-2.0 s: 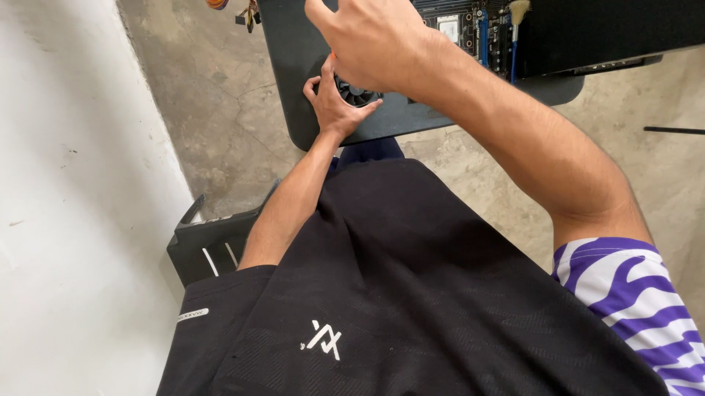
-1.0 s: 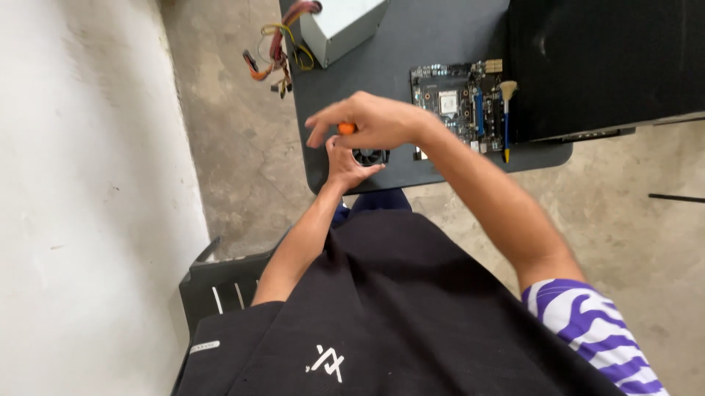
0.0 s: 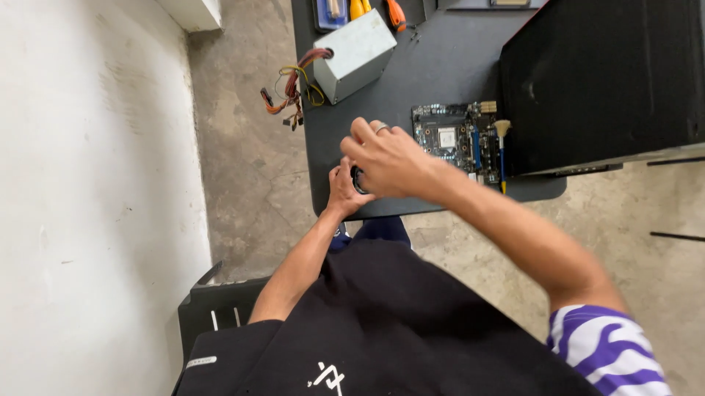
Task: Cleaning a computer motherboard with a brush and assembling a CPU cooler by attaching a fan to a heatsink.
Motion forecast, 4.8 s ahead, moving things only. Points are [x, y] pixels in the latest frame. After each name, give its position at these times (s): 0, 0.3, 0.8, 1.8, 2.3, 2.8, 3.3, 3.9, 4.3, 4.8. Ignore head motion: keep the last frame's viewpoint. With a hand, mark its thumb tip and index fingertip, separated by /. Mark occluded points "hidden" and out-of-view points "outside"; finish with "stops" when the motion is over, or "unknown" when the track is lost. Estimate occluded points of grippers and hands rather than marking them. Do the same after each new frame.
orange-handled screwdriver: hidden hidden hidden hidden hidden [360, 150] [359, 158] [379, 155] [393, 153] [411, 151]
right hand: [362, 171]/[357, 151] [346, 151]/[364, 142] [349, 160]/[346, 148] [351, 150]/[356, 153] [346, 133]/[352, 143] [366, 160]/[357, 129] [362, 145]/[360, 139] [358, 144]/[374, 139] [353, 155]/[367, 156] [409, 139]/[436, 140]

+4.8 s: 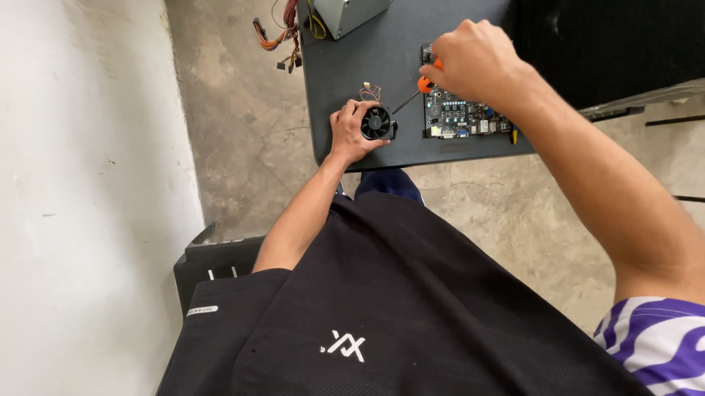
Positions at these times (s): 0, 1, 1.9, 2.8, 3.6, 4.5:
orange-handled screwdriver: [425, 84] [398, 93] [398, 91] [413, 96] [399, 105] [401, 90]
right hand: [424, 69]/[453, 70] [395, 93]/[407, 71] [383, 61]/[407, 60] [407, 96]/[405, 90] [394, 109]/[390, 66] [400, 88]/[411, 71]

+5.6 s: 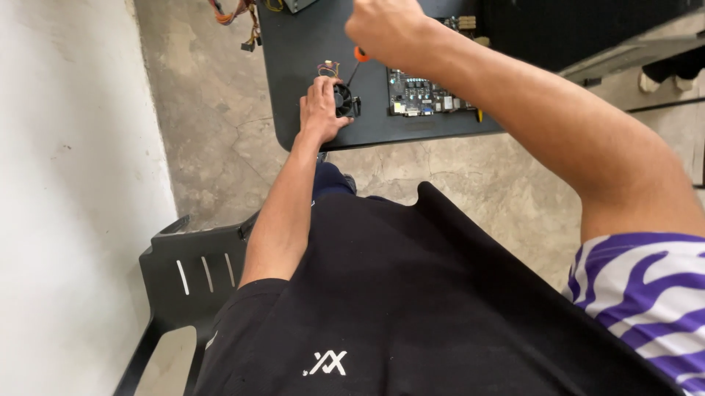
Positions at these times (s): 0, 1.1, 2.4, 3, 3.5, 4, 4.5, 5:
orange-handled screwdriver: [361, 54] [356, 55] hidden hidden [366, 75] [363, 83] [371, 76] [370, 84]
left hand: [351, 121]/[340, 84] [338, 119]/[318, 81] [334, 114]/[318, 76] [336, 114]/[319, 75] [334, 117]/[317, 78] stops
right hand: [391, 31]/[383, 44] [374, 41]/[381, 49] unknown

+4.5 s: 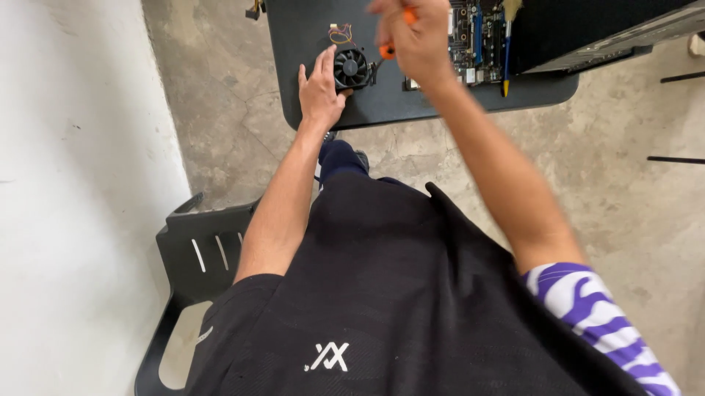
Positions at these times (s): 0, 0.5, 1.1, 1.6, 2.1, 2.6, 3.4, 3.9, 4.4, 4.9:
orange-handled screwdriver: [390, 46] [389, 56] [387, 51] [384, 65] [390, 52] [385, 53] [378, 61] [381, 60] [384, 59] [379, 53]
left hand: [348, 90]/[334, 46] [346, 92]/[331, 48] [348, 91]/[332, 48] [335, 92]/[331, 73] [325, 80]/[328, 74] [326, 80]/[330, 68] [353, 91]/[336, 27] [353, 90]/[334, 32] stops
right hand: [395, 1]/[373, 14] [371, 22]/[386, 37] [375, 56]/[384, 36] [361, 52]/[382, 64] [399, 54]/[387, 47] [374, 70]/[365, 45] [358, 45]/[407, 38] [344, 62]/[383, 34] [387, 71]/[386, 36] [377, 68]/[384, 24]

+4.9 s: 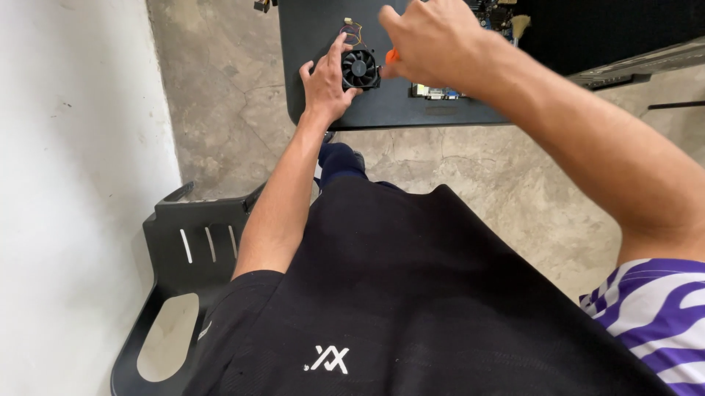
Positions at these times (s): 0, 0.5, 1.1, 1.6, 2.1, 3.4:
orange-handled screwdriver: [392, 57] [395, 64] [393, 60] [395, 58] [375, 54] hidden
right hand: [389, 72]/[400, 29] [410, 68]/[405, 41] [412, 59]/[418, 47] [421, 50]/[419, 48] [375, 54]/[422, 47] [365, 43]/[368, 51]

